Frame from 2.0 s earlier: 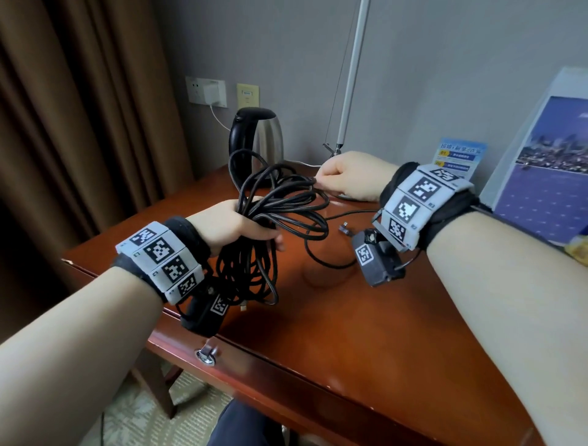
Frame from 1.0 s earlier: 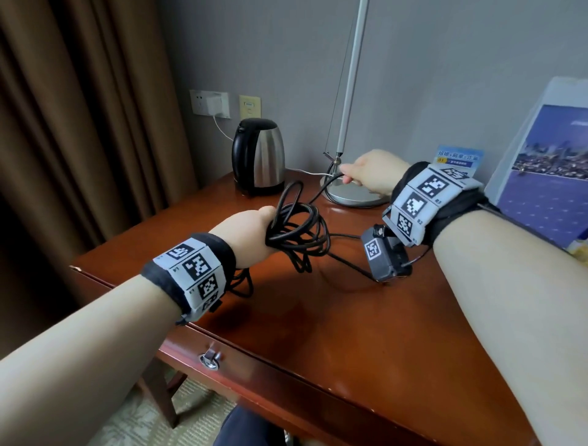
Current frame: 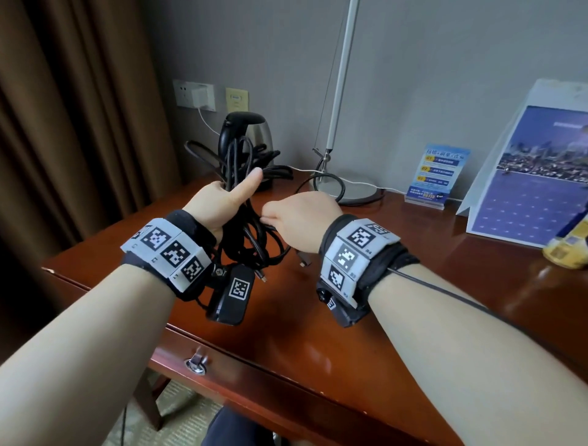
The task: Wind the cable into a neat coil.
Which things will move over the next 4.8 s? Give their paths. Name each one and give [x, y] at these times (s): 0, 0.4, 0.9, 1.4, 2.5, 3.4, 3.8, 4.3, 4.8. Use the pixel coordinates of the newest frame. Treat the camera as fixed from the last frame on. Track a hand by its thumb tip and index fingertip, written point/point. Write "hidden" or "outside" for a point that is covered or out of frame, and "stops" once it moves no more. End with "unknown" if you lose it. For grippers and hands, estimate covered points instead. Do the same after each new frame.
black cable: [241, 207] [206, 179] [282, 243] [308, 254] [300, 235] [321, 240] [328, 235] [314, 226] [303, 214]
left hand: [264, 167]/[256, 188] [218, 189]/[210, 177] [281, 256]/[288, 241] [293, 256]/[288, 259] [292, 249]/[289, 239] [313, 251]/[306, 244] [322, 248]/[317, 240] [308, 247]/[307, 241] [300, 227]/[298, 222]
right hand: [269, 209]/[274, 219] [300, 216]/[315, 238] [330, 217]/[341, 236] [297, 227]/[325, 231] [393, 156]/[366, 171] [329, 269]/[329, 223] [338, 252]/[342, 240] [339, 233]/[336, 229] [332, 230]/[324, 184]

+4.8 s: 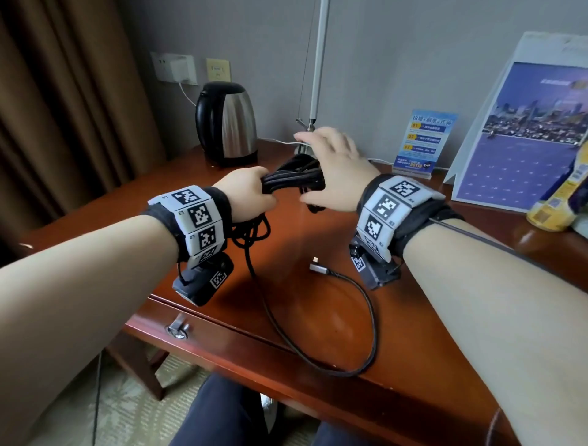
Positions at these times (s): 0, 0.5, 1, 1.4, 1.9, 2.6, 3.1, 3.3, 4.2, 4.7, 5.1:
black cable: [277, 181] [216, 152] [252, 200] [253, 216] [217, 176] [231, 155] [255, 213] [245, 204] [218, 155] [253, 227] [250, 219]
left hand: [274, 194]/[273, 189] [222, 162]/[217, 162] [246, 226]/[246, 215] [240, 230]/[240, 222] [242, 182]/[234, 185] [235, 195]/[246, 158] [252, 235]/[252, 200] [244, 222]/[233, 179] [224, 195]/[216, 151] [230, 227]/[253, 203] [237, 234]/[245, 210]
right hand: [307, 195]/[298, 149] [274, 271]/[289, 279] [300, 195]/[304, 203] [256, 167]/[260, 188] [248, 172]/[247, 193] [283, 185]/[286, 191] [259, 162]/[282, 174] [229, 150]/[254, 168] [281, 175]/[287, 189] [287, 174]/[283, 174] [271, 178]/[255, 182]

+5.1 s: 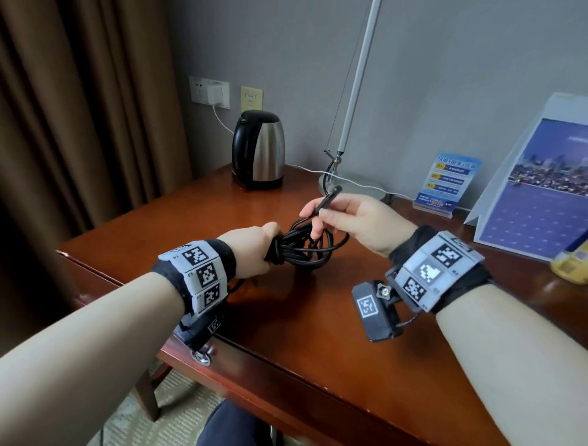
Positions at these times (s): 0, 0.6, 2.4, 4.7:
black cable: [287, 248] [277, 258] [267, 267] [290, 297]
left hand: [269, 260]/[277, 237] [264, 277]/[264, 260] [265, 284]/[260, 259] [276, 280]/[282, 278]
right hand: [316, 213]/[302, 216] [301, 215]/[291, 234] [281, 245]/[283, 251] [301, 270]/[295, 272]

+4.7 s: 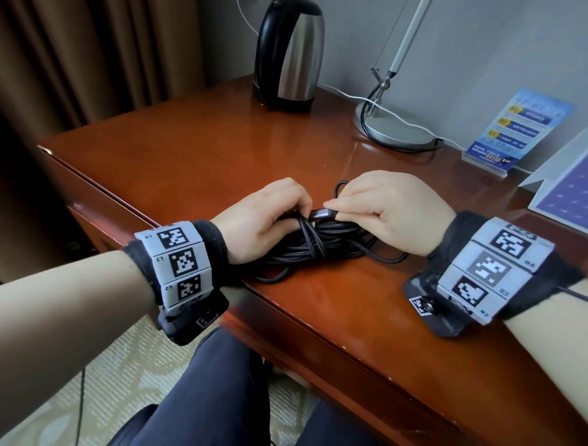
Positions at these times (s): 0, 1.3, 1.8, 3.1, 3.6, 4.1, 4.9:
black cable: [312, 239] [311, 235] [310, 237] [313, 222] [323, 222] [319, 213] [336, 152]
left hand: [298, 217]/[306, 215] [298, 262]/[295, 200] [288, 266]/[286, 207] [281, 242]/[285, 192] [288, 242]/[297, 186] [291, 229]/[296, 188] [313, 155]/[318, 129]
right hand: [331, 210]/[322, 211] [315, 210]/[327, 211] [322, 212]/[330, 208] [336, 194]/[323, 185] [354, 185]/[338, 171] [336, 224]/[340, 204] [355, 157]/[353, 150]

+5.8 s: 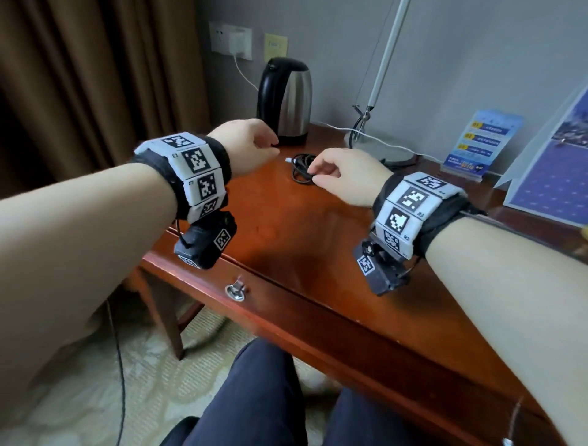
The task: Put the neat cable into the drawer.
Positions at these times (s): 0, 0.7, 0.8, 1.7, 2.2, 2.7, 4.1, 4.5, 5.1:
wooden drawer with ring pull: [243, 290] [243, 290] [243, 290] [233, 290] [230, 291] [207, 306] [165, 388] [161, 401] [154, 423]
left hand: [278, 146]/[276, 139] [225, 284]/[230, 280] [228, 285]/[232, 283] [227, 285]/[220, 299] [224, 289]/[221, 301] [205, 318]/[204, 325] [121, 384]/[96, 373] unknown
right hand: [313, 174]/[307, 170] [240, 306]/[251, 300] [240, 305]/[251, 300] [232, 320]/[238, 301] [237, 317]/[233, 301] [208, 349]/[213, 332] [124, 403]/[155, 379] unknown

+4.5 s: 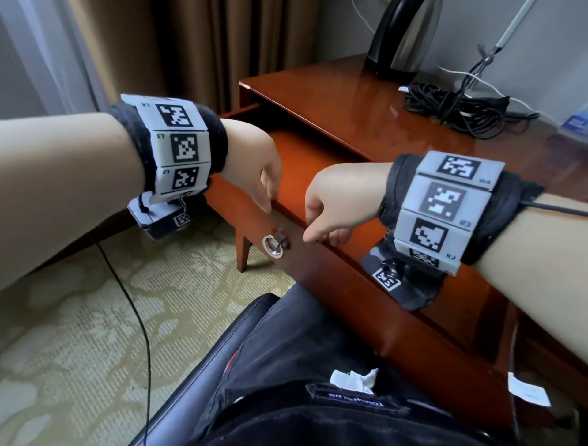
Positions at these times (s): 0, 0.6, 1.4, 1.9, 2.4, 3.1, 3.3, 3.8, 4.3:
black cable: [453, 109] [453, 109] [453, 109] [459, 107] [439, 114] [430, 138] [420, 141] [367, 130] [337, 190]
wooden drawer with ring pull: [301, 233] [296, 245] [358, 254] stops

